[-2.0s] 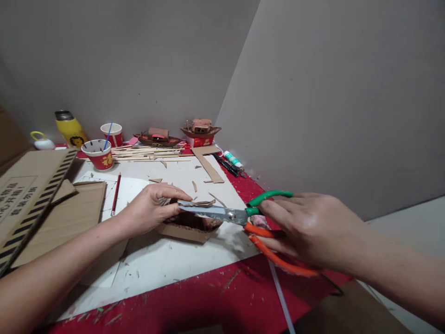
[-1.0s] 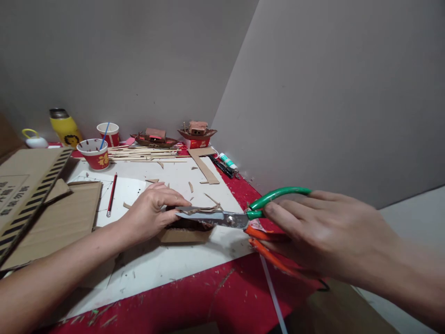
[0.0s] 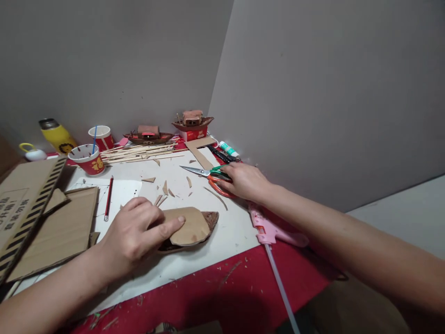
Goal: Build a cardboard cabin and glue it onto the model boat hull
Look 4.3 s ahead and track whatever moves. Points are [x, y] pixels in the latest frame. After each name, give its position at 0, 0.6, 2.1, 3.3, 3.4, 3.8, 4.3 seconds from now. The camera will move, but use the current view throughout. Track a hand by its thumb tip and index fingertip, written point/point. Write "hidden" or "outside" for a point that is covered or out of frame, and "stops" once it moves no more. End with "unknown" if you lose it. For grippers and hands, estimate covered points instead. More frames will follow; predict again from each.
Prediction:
cardboard model boat hull with plain cardboard cabin: [184, 230] [181, 226] [179, 227] stops
left hand: [163, 227]/[183, 220] [162, 244]/[174, 229] [163, 248]/[162, 250] [163, 242]/[165, 242] [160, 246]/[165, 241] [152, 254]/[161, 241] [160, 243]/[165, 229]
right hand: [220, 181]/[222, 179] [197, 233]/[213, 236] [196, 240]/[198, 250] [194, 235]/[180, 223] stops

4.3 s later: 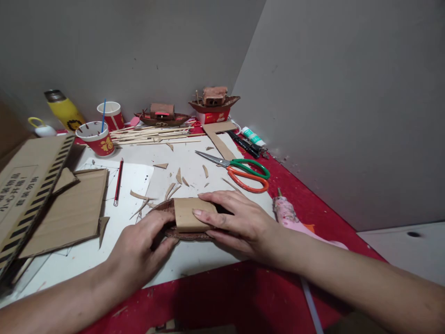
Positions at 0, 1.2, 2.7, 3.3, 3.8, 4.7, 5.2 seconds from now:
cardboard model boat hull with plain cardboard cabin: [191, 219] [187, 245] [197, 238] [164, 194] [177, 215] [190, 237] [175, 213]
left hand: [172, 236]/[178, 222] [144, 286]/[169, 287] [179, 259]/[185, 247] [137, 222]/[128, 205] [140, 238]/[146, 232] [146, 256]/[165, 257] [144, 240]/[150, 231]
right hand: [212, 230]/[197, 216] [244, 261]/[234, 202] [194, 252]/[183, 216] [244, 183]/[222, 164] [226, 223]/[225, 194] [231, 182]/[218, 194] [228, 187]/[218, 195]

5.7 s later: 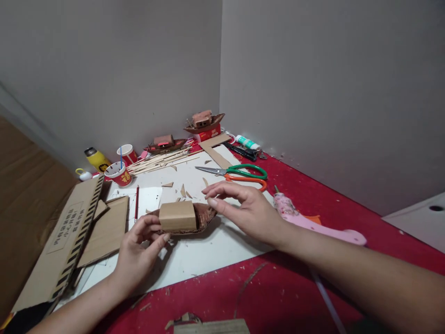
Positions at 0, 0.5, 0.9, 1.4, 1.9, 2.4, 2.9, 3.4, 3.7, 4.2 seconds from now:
cardboard model boat hull with plain cardboard cabin: [179, 219] [177, 220] [179, 220] [184, 225] [184, 228] [182, 231] [180, 232] [176, 241] [180, 244] [180, 251]
left hand: [167, 234]/[160, 224] [167, 232]/[160, 222] [170, 233]/[161, 224] [175, 241]/[166, 229] [175, 237]/[164, 229] [184, 238]/[169, 212] [181, 236]/[169, 213] [171, 243]/[164, 214] [175, 248]/[165, 216] [177, 256]/[162, 222]
right hand: [210, 200]/[207, 202] [209, 203]/[206, 202] [203, 235]/[198, 221] [204, 236]/[199, 235] [204, 238]/[200, 240] [202, 243]/[197, 244] [201, 249]/[197, 243] [206, 261]/[194, 247] [235, 195]/[229, 186] [235, 185]/[234, 178]

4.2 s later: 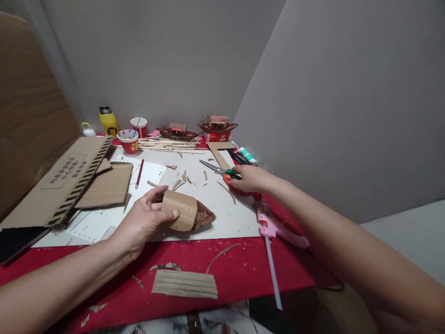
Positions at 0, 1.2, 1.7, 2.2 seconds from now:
scissors with green and orange handles: [227, 173] [258, 279] [250, 269] [244, 262]
left hand: [183, 211]/[167, 188] [187, 218]/[169, 189] [187, 221]/[173, 193] [190, 223]/[177, 196]
right hand: [231, 182]/[231, 176] [250, 307]/[274, 313] [239, 290]/[274, 308] [247, 285]/[291, 321]

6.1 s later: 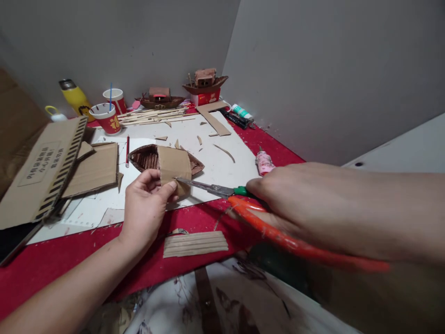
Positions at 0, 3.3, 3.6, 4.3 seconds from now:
scissors with green and orange handles: [238, 197] hidden [221, 178] [221, 179]
cardboard model boat hull with plain cardboard cabin: [169, 166] [160, 155] [156, 158] [157, 159]
left hand: [182, 183]/[169, 179] [162, 160]/[164, 161] [159, 165]/[163, 163] [157, 166]/[162, 163]

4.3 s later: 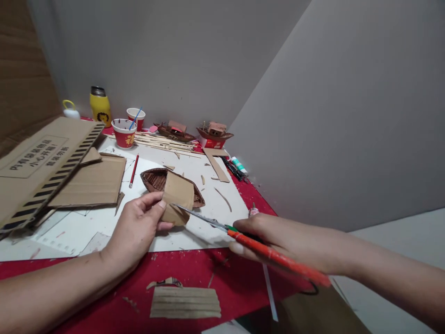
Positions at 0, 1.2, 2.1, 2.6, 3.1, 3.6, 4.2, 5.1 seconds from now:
scissors with green and orange handles: [235, 234] [226, 229] [225, 231] [225, 229] [237, 231] [238, 231] [222, 256] [208, 253]
cardboard model boat hull with plain cardboard cabin: [175, 192] [178, 190] [179, 191] [180, 191] [185, 193] [175, 190] [169, 183] [169, 180]
left hand: [175, 200]/[176, 196] [171, 195]/[171, 192] [173, 197]/[173, 193] [173, 197]/[175, 194] [180, 201]/[183, 202] [179, 198]/[182, 202] [175, 195]/[176, 190] [182, 198]/[180, 194]
right hand: [226, 252]/[249, 257] [219, 239]/[239, 247] [217, 245]/[240, 248] [217, 240]/[243, 245] [233, 244]/[251, 247] [238, 244]/[253, 243] [236, 255]/[233, 308] [210, 237]/[182, 281]

